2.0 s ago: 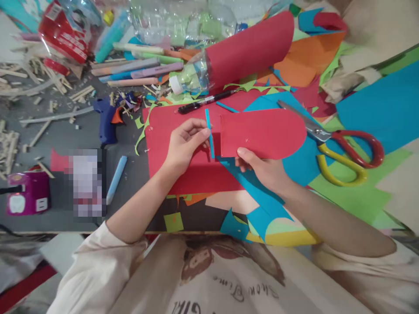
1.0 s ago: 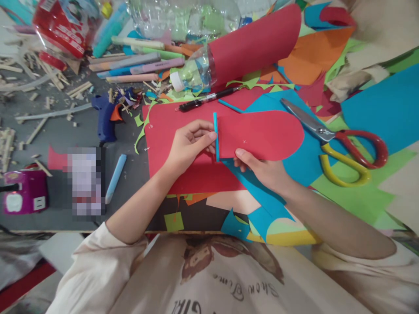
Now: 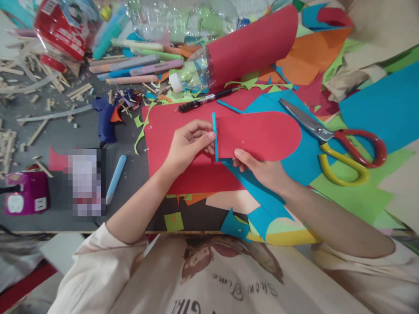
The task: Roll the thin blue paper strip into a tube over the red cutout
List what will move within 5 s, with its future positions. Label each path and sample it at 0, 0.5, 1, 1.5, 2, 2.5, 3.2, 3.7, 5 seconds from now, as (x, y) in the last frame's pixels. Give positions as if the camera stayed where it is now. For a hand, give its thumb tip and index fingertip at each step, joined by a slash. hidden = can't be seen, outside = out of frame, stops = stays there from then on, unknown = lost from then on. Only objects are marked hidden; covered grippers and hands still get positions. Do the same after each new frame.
thin blue paper tube: (215, 137) (215, 137) (215, 137) (215, 137) (215, 137) (216, 139) (209, 133) (217, 149) (228, 150)
red rounded paper cutout: (258, 136) (258, 137) (257, 138) (257, 137) (257, 138) (256, 139) (244, 135) (221, 168) (224, 171)
left hand: (220, 137)/(213, 133) (220, 136)/(211, 133) (219, 136)/(211, 132) (218, 138)/(211, 128) (218, 138)/(210, 126) (219, 140)/(208, 120) (215, 136)/(206, 119) (228, 155)/(220, 128) (230, 154)/(224, 151)
right hand: (231, 149)/(236, 165) (232, 149)/(237, 165) (232, 149)/(236, 165) (232, 149)/(235, 165) (231, 150)/(235, 165) (230, 151)/(235, 165) (255, 137)/(248, 141) (224, 159)/(237, 163) (230, 154)/(232, 155)

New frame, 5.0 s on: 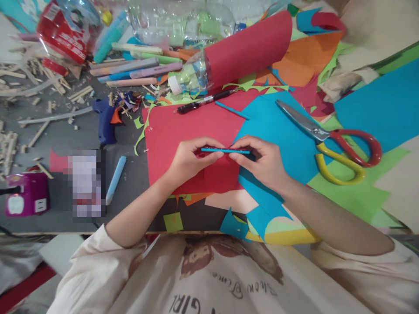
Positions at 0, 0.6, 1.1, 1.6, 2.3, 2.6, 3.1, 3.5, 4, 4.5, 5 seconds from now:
left hand: (228, 154)/(222, 152) (222, 153)/(217, 138) (223, 153)/(216, 136) (227, 157)/(227, 150) (227, 157)/(226, 151) (225, 153)/(223, 147) (225, 153)/(215, 150) (221, 153)/(205, 143) (211, 140)/(202, 129) (206, 131)/(210, 136) (223, 153)/(222, 148)

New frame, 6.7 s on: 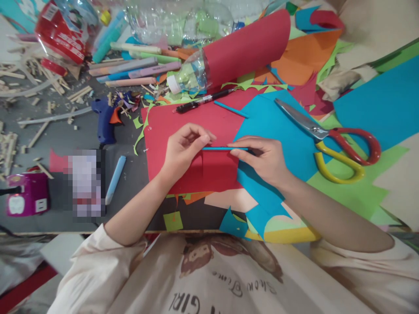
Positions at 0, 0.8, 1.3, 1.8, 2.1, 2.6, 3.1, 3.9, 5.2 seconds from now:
left hand: (211, 137)/(206, 142) (221, 156)/(212, 135) (222, 155)/(208, 135) (220, 152)/(207, 132) (220, 152)/(209, 132) (204, 131)/(194, 123) (185, 121)/(187, 129) (223, 155)/(228, 145) (225, 154)/(227, 152)
right hand: (229, 151)/(224, 150) (227, 153)/(223, 150) (228, 153)/(226, 152) (228, 152)/(222, 150) (228, 152)/(223, 152) (231, 148)/(226, 146) (236, 144)/(231, 141) (232, 150)/(229, 148) (230, 154)/(238, 168)

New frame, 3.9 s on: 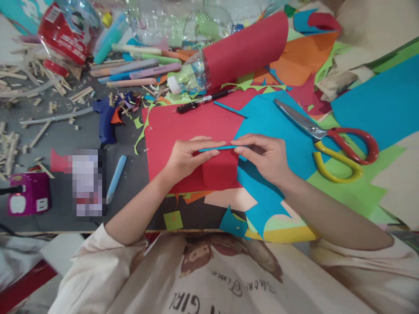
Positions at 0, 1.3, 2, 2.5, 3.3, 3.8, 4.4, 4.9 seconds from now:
thin blue paper tube: (222, 148) (226, 153) (225, 147) (228, 148) (228, 145) (227, 143) (225, 138) (226, 138)
left hand: (223, 154)/(228, 145) (224, 153)/(227, 152) (225, 153)/(226, 143) (222, 149)/(223, 145) (220, 148)/(219, 142) (215, 145)/(211, 144) (214, 141)/(202, 138) (216, 141)/(202, 139)
right hand: (232, 149)/(228, 147) (229, 153)/(237, 167) (231, 148)/(230, 150) (230, 150)/(228, 148) (232, 148)/(229, 149) (234, 145)/(230, 143) (237, 140)/(236, 139) (238, 140)/(236, 139)

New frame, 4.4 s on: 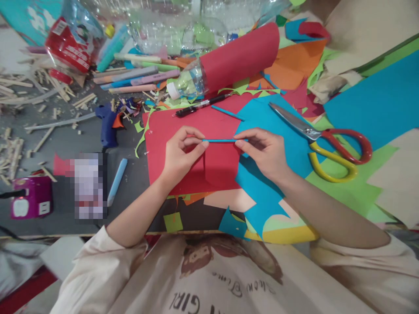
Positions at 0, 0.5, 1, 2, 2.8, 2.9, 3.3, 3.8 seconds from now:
thin blue paper tube: (223, 140) (223, 140) (222, 141) (222, 140) (221, 144) (221, 144) (224, 152) (226, 149)
red rounded paper cutout: (222, 164) (223, 164) (224, 164) (222, 164) (220, 167) (220, 167) (220, 175) (224, 174)
left hand: (212, 143)/(201, 141) (214, 144)/(201, 142) (214, 144)/(201, 142) (211, 143)/(204, 140) (215, 148)/(217, 143) (215, 148)/(218, 144) (217, 152)/(221, 150) (215, 150)/(218, 148)
right hand: (234, 142)/(233, 142) (235, 142)/(233, 142) (236, 141)/(235, 142) (235, 141)/(234, 142) (232, 145)/(232, 144) (232, 145)/(233, 145) (226, 155)/(223, 153) (229, 149)/(228, 153)

